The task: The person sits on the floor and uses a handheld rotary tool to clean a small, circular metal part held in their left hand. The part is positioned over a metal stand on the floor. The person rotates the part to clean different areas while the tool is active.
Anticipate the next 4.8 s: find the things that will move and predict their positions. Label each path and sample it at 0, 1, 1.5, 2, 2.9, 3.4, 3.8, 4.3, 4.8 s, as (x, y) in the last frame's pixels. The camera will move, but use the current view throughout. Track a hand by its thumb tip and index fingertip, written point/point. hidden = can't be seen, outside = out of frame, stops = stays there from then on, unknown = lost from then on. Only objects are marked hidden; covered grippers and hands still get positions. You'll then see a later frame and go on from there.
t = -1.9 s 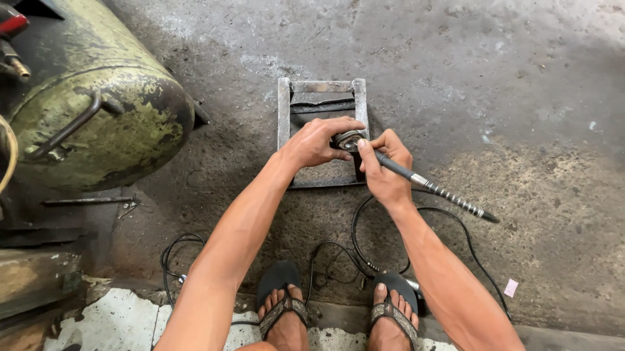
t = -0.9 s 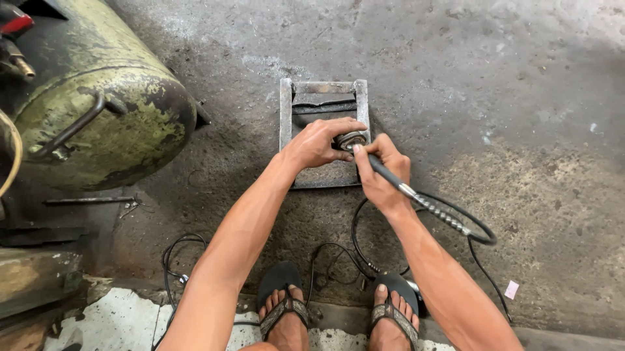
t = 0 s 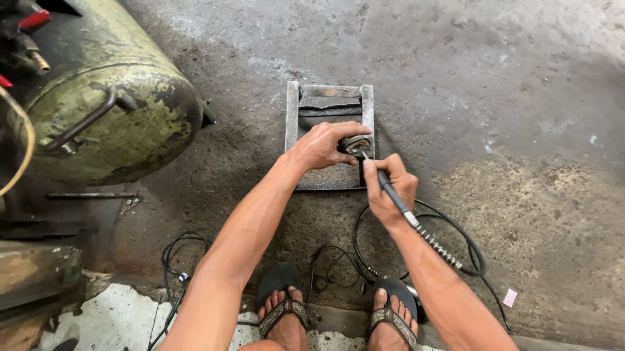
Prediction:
flexible-shaft rotary tool: (393, 194) (392, 196) (390, 198) (390, 199) (383, 197) (388, 201) (391, 203) stops
right hand: (369, 162)/(372, 170) (370, 167)/(373, 174) (367, 167)/(372, 173) (366, 169)/(371, 174) (362, 169)/(366, 173) (365, 173)/(370, 178) (367, 174)/(373, 179) stops

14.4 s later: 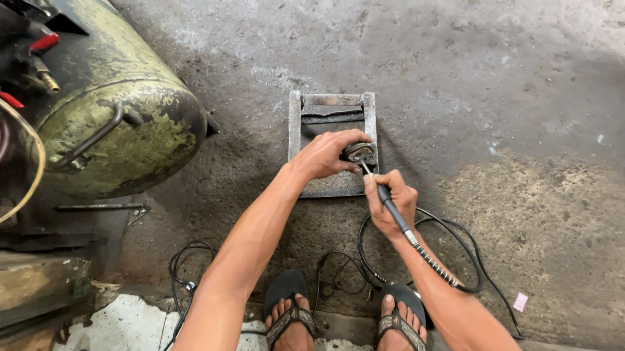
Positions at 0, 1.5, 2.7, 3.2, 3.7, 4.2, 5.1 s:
small flanged metal pipe part: (357, 152) (358, 152) (360, 153) (352, 145) (350, 141) (343, 129) (360, 150)
flexible-shaft rotary tool: (394, 209) (394, 218) (403, 215) (423, 230) (420, 227) (416, 228) (418, 218)
left hand: (360, 171)/(372, 141) (359, 171)/(371, 141) (359, 171)/(372, 141) (351, 166)/(360, 135) (350, 158)/(356, 129) (339, 142)/(342, 116) (355, 162)/(363, 134)
right hand: (370, 178)/(377, 183) (369, 186)/(376, 191) (377, 181)/(383, 187) (401, 191)/(402, 194) (393, 192)/(398, 195) (389, 193)/(393, 195) (390, 183)/(393, 186)

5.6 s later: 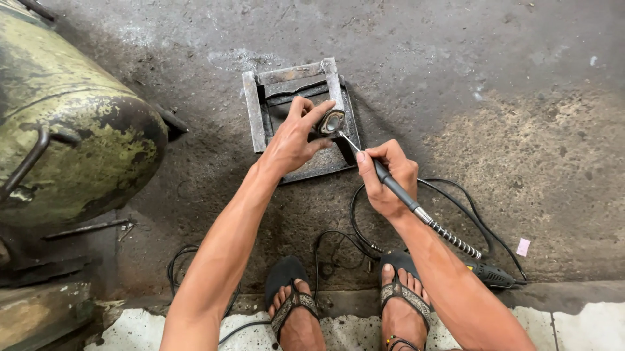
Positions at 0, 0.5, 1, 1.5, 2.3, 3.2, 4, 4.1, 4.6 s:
flexible-shaft rotary tool: (395, 188) (393, 185) (376, 172) (362, 169) (354, 166) (359, 170) (357, 175) (359, 174) (348, 178)
right hand: (365, 154)/(369, 157) (360, 155)/(364, 157) (345, 145)/(350, 145) (335, 143)/(342, 144) (329, 144)/(336, 143) (333, 148)/(341, 145) (330, 149)/(337, 148) (331, 148)/(338, 147) (326, 150)/(332, 150)

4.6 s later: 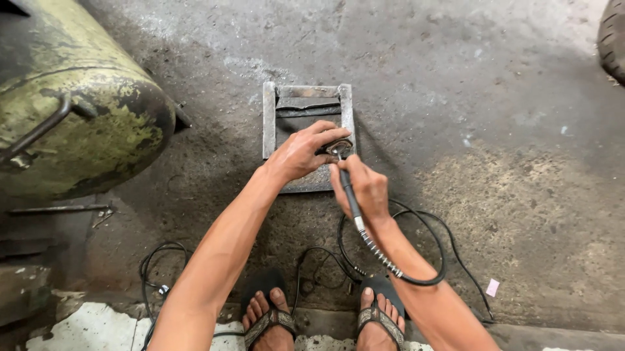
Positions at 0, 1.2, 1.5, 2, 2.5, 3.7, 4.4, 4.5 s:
small flanged metal pipe part: (339, 148) (339, 144) (340, 144) (304, 104) (302, 111) (331, 126) (327, 133) (327, 136)
flexible-shaft rotary tool: (351, 196) (365, 186) (361, 185) (413, 208) (408, 210) (416, 211) (413, 213) (410, 212)
left hand: (337, 161)/(349, 131) (338, 160)/(351, 131) (336, 159)/(350, 131) (302, 104)/(297, 86) (302, 115)/(292, 87) (326, 130)/(348, 106) (325, 139)/(341, 118) (319, 140)/(341, 122)
right hand: (334, 166)/(340, 167) (342, 162)/(348, 162) (340, 163)/(346, 161) (382, 165)/(389, 171) (377, 168)/(383, 173) (386, 166)/(391, 172) (380, 170)/(385, 175) (377, 170)/(381, 175)

